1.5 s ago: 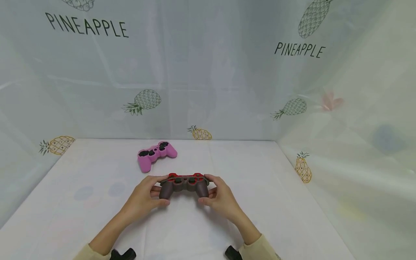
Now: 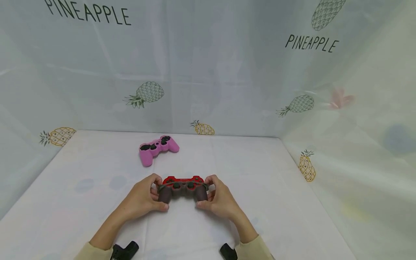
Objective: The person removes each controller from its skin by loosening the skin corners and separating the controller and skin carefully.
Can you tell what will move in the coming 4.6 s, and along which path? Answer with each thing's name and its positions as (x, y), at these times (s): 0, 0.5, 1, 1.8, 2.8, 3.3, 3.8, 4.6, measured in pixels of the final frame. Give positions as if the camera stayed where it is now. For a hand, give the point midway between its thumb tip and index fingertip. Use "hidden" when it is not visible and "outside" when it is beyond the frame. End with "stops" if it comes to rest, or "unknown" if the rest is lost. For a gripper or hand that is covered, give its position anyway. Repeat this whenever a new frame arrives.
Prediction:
left hand: (164, 200) (164, 199) (164, 198) (173, 193) (175, 194) (177, 191) stops
right hand: (201, 199) (198, 191) (192, 188) (192, 185) (197, 198) (198, 194) (190, 191) (187, 191)

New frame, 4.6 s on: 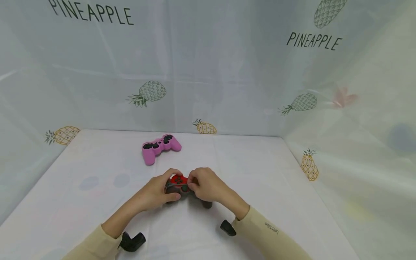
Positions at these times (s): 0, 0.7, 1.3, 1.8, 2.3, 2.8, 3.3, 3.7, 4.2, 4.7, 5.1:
left hand: (180, 188) (181, 189) (182, 187) (181, 187) (179, 188) (171, 182) (169, 181) (167, 185) (167, 186) (166, 191) (166, 195)
right hand: (189, 189) (191, 190) (191, 194) (194, 196) (193, 191) (201, 186) (201, 186) (201, 186) (202, 189) (202, 192) (203, 197)

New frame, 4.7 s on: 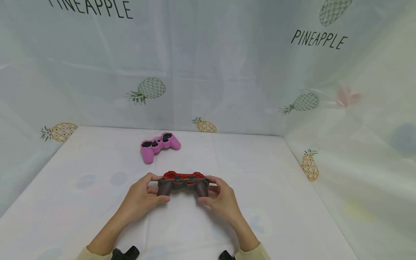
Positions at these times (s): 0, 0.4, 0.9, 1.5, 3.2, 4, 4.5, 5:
left hand: (165, 191) (165, 195) (164, 199) (164, 196) (168, 201) (165, 200) stops
right hand: (202, 192) (203, 197) (203, 200) (203, 192) unknown

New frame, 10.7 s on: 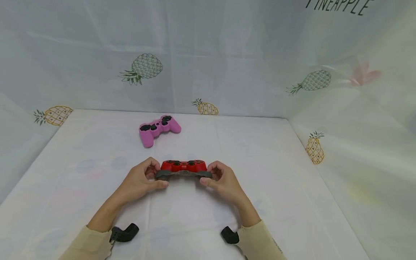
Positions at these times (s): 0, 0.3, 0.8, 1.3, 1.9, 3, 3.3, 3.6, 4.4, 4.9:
red game controller: (184, 167) (183, 167) (183, 167) (184, 166) (184, 164) (188, 156) stops

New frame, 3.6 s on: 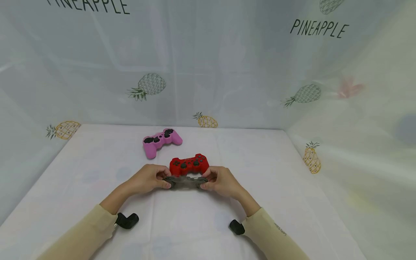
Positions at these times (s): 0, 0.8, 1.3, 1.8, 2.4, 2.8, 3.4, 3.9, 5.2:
left hand: (169, 186) (171, 190) (173, 184) (171, 188) (175, 188) (176, 181) (167, 176) (168, 177) (167, 191)
right hand: (203, 187) (202, 190) (198, 184) (199, 185) (198, 184) (201, 175) (202, 181) (205, 186) (205, 177)

